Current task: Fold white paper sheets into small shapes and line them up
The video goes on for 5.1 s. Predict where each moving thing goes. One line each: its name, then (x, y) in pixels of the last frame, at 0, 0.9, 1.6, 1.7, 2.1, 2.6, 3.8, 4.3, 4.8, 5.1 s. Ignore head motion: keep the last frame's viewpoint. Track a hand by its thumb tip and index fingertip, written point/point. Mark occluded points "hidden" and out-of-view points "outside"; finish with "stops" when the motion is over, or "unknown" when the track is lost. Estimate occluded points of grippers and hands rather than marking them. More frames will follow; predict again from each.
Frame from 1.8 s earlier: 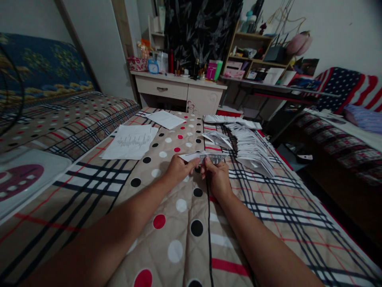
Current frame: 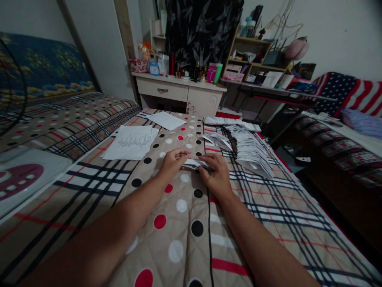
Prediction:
small folded paper shape with dark print: (196, 163) (216, 139) (216, 138) (216, 136) (213, 136) (214, 133) (219, 132) stops
left hand: (190, 156)/(190, 153) (186, 147)/(193, 156) (193, 153)/(196, 160) (194, 155)/(196, 161) (194, 158)/(197, 162) (195, 160)/(197, 164) (193, 158)/(194, 160) (161, 151)/(157, 139) (149, 146)/(148, 145) (146, 144)/(146, 147)
right hand: (201, 167)/(198, 159) (224, 141)/(224, 141) (226, 140)/(223, 139) (225, 139)/(223, 138) (224, 136)/(221, 135) (223, 133)/(220, 132) (193, 165)/(189, 155) (189, 173)/(185, 165) stops

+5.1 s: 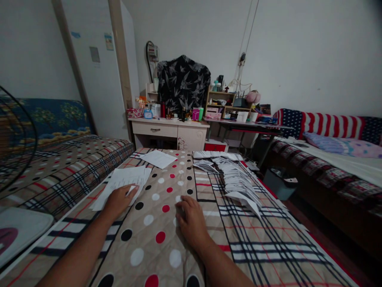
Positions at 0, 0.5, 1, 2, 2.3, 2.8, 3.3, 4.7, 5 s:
white paper sheet with lines of text: (124, 184) (124, 185) (124, 185) (175, 198) (173, 201) (179, 189) (176, 191) (178, 196) (178, 196)
left hand: (138, 187)/(138, 190) (137, 188)/(136, 191) (133, 188)/(134, 194) (169, 203)/(174, 197) (154, 201)/(163, 198) (164, 196)/(161, 201) (162, 187)/(159, 184) (169, 211)/(174, 200) (166, 208)/(173, 201)
right hand: (181, 216)/(176, 206) (181, 216)/(176, 206) (181, 216)/(176, 206) (194, 208)/(187, 205) (193, 205)/(189, 203) (199, 194)/(197, 195) (195, 196)/(201, 183) (193, 209)/(189, 199) (193, 210)/(188, 199)

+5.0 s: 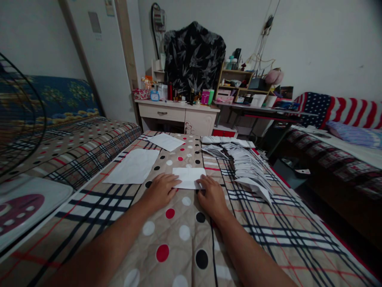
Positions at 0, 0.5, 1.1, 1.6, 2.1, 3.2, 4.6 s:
white paper sheet with lines of text: (188, 178) (187, 178) (184, 181) (177, 184) (177, 178) (184, 182) (183, 178)
left hand: (174, 188)/(181, 182) (174, 176)/(173, 175) (171, 172)/(168, 167) (169, 171)/(162, 160) (172, 174)/(167, 167) (177, 196)/(176, 191) (181, 191)/(178, 191)
right hand: (202, 192)/(196, 181) (201, 181)/(200, 179) (201, 181)/(202, 186) (193, 191)/(196, 201) (195, 187)/(194, 190) (191, 191)/(189, 192) (197, 184)/(194, 180)

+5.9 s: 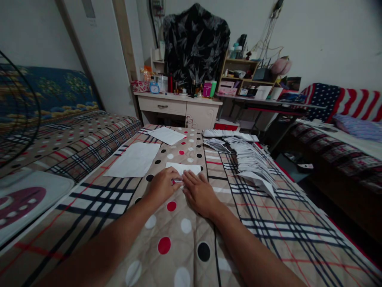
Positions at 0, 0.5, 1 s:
left hand: (181, 182)/(182, 181) (179, 181)/(179, 181) (175, 171)/(177, 163)
right hand: (185, 189)/(182, 176) (185, 190)/(178, 183) (189, 180)/(184, 178)

